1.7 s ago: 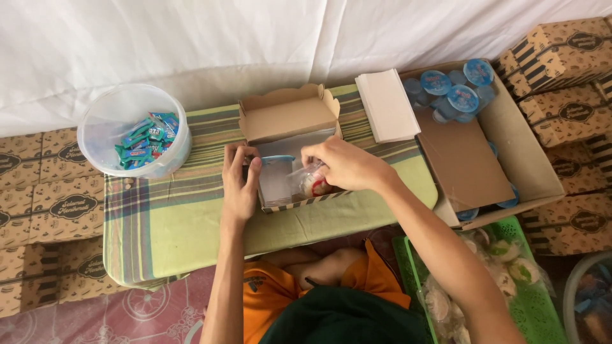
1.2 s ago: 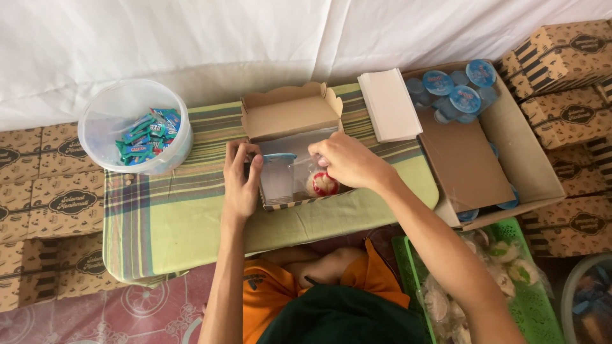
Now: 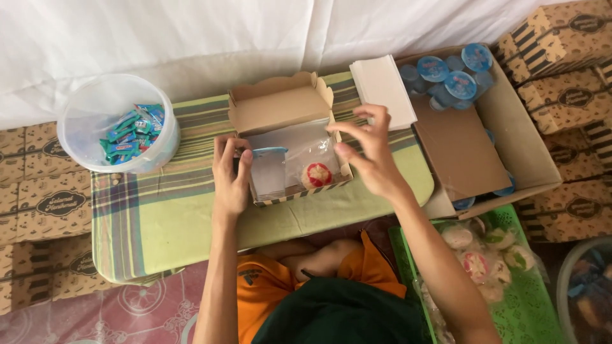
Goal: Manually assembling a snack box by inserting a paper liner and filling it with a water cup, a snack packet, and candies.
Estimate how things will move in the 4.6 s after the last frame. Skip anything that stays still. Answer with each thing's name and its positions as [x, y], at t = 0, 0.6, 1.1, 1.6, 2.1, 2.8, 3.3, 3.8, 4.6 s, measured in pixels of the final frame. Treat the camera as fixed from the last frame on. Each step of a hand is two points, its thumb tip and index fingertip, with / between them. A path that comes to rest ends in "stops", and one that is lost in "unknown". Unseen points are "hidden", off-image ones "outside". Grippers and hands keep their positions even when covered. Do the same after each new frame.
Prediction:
patterned cardboard snack box: [290, 147] [289, 149] [290, 147] [288, 149] [273, 149] [276, 151] [293, 153] [297, 151] [297, 149]
blue Sus Vanila snack packet: hidden hidden hidden hidden hidden outside [610, 236] [469, 157] [390, 156]
left hand: [248, 152]/[251, 154] [248, 152]/[251, 155] [247, 152]/[250, 152] [244, 159]/[244, 153] [228, 160]/[226, 156] [234, 156]/[233, 153] [248, 163]/[249, 159] [253, 162]/[253, 156] [247, 152]/[243, 141]
right hand: [334, 145]/[327, 130] [337, 158]/[325, 159] [393, 142]/[389, 156] [501, 179]/[500, 180] [605, 283]/[607, 274] outside outside [477, 157]/[482, 154] [376, 160]/[397, 138]

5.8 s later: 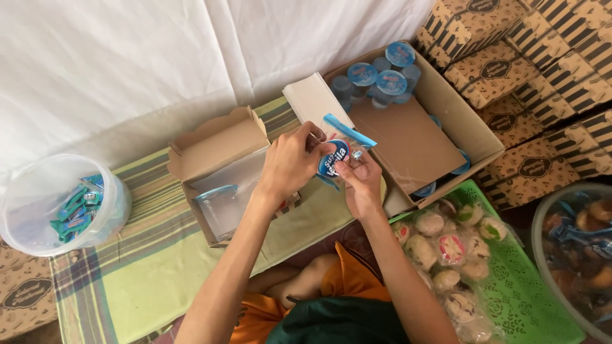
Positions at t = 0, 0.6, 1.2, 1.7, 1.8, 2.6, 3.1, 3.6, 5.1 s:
blue Sus Vanila snack packet: [335, 156] [322, 150] [250, 163] [248, 172] [248, 173] [252, 178] [250, 173] [249, 173] [258, 181]
left hand: [329, 146]/[319, 142] [311, 144]/[312, 131] [248, 160]/[225, 156] [244, 169]/[226, 167] [243, 169]/[226, 167] [238, 170]/[235, 166] [225, 167]/[236, 158] [234, 163]/[234, 157] [241, 168]/[253, 159]
right hand: [336, 163]/[345, 150] [347, 164]/[345, 146] [336, 170]/[330, 158] [335, 170]/[329, 159] [335, 169]/[329, 159] [334, 168]/[329, 158] [334, 171]/[329, 160] [279, 198]/[277, 173] [284, 186]/[282, 186]

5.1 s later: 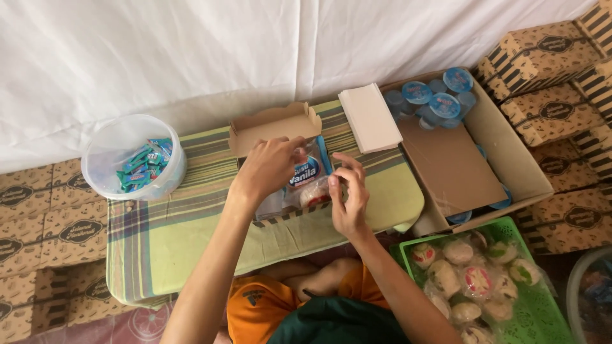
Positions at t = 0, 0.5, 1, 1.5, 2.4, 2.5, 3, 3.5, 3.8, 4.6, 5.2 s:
blue Sus Vanila snack packet: [305, 170] [306, 168] [306, 164] [294, 163] stops
teal Relaxa candy: hidden hidden hidden hidden hidden hidden hidden [151, 126] [230, 144] [276, 152] [287, 154]
left hand: [294, 154]/[306, 149] [303, 159]/[300, 151] [303, 155]/[313, 141] [270, 148]/[274, 126] [167, 144]/[167, 132] [155, 158]/[154, 151] [161, 168]/[163, 160] [163, 131]/[172, 127] [235, 152]/[246, 143] [277, 156]/[291, 145] [297, 167]/[282, 147]
right hand: [333, 177]/[331, 177] [323, 184]/[315, 173] [324, 177]/[317, 168] stops

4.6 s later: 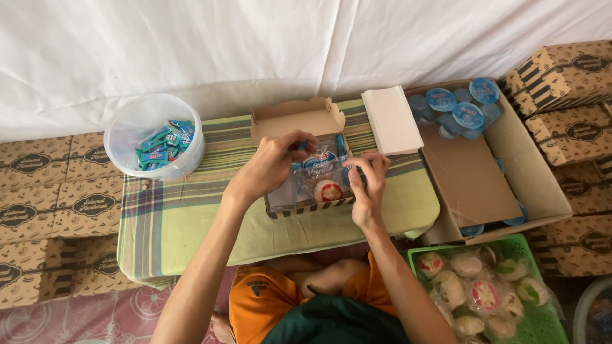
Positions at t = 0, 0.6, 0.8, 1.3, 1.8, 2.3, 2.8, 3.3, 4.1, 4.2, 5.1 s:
teal Relaxa candy: [304, 146] [315, 149] [310, 153] [323, 165] [323, 166] [317, 166] stops
left hand: [304, 150]/[319, 141] [323, 164]/[310, 141] [321, 165]/[316, 154] [325, 167]/[327, 162] [323, 164]/[320, 160] [268, 126]/[259, 120] [247, 122]/[237, 117] [248, 135]/[241, 119] [252, 152]/[245, 129] [251, 152]/[244, 129] [255, 163]/[253, 143]
right hand: [351, 169]/[342, 169] [351, 168]/[343, 168] [352, 167]/[342, 169] [349, 168]/[338, 163] [348, 171]/[341, 164] [341, 181]/[331, 166] [337, 192]/[325, 174] [346, 187]/[338, 155] [350, 175]/[354, 140] [350, 176]/[354, 139] [351, 175]/[359, 138]

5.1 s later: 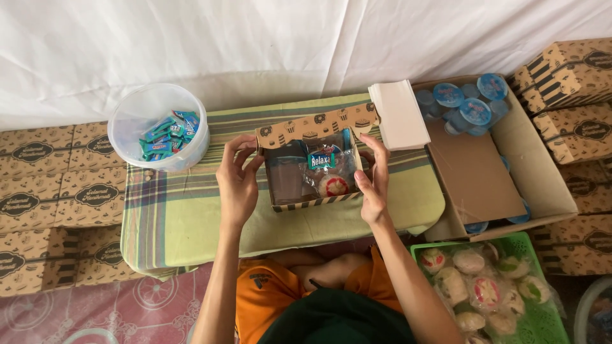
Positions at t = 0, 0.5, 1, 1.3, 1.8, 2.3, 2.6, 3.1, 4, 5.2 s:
left hand: [256, 157]/[254, 136] [258, 163]/[257, 149] [262, 169]/[260, 156] [250, 171]/[255, 160] [256, 169]/[258, 157] [269, 178]/[263, 157] [266, 181]/[264, 159] [268, 191]/[274, 159] [276, 187]/[277, 165] [290, 143]/[285, 134]
right hand: [354, 170]/[363, 133] [355, 175]/[367, 139] [364, 177]/[363, 138] [379, 172]/[359, 137] [365, 168]/[355, 145] [356, 175]/[351, 146] [355, 174]/[349, 146] [371, 178]/[347, 141] [352, 181]/[337, 150] [348, 174]/[359, 134]

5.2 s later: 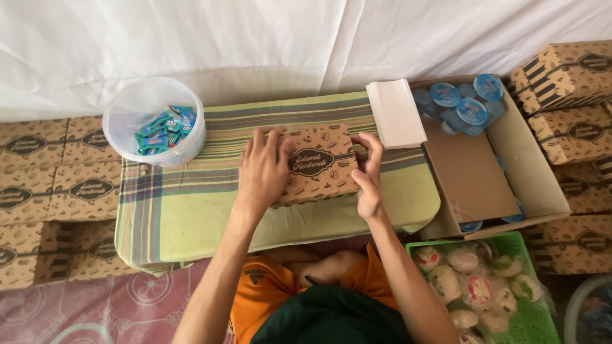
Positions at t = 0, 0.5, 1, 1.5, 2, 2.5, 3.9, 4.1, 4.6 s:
patterned cardboard snack box: [308, 163] [308, 170] [327, 147] [263, 158] [11, 246] [53, 263] [74, 248] stops
left hand: [290, 140]/[285, 131] [263, 147]/[255, 124] [323, 182]/[272, 153] [257, 194]/[196, 185] outside [31, 297]/[10, 305] [44, 279]/[22, 294] [34, 266]/[26, 274] [308, 165]/[311, 181]
right hand: [347, 172]/[359, 133] [342, 173]/[343, 129] [365, 159]/[368, 123] [363, 162]/[374, 129] [344, 170]/[342, 137] [336, 172]/[328, 151] [330, 174]/[323, 159] [334, 171]/[327, 163] [350, 155]/[346, 147]

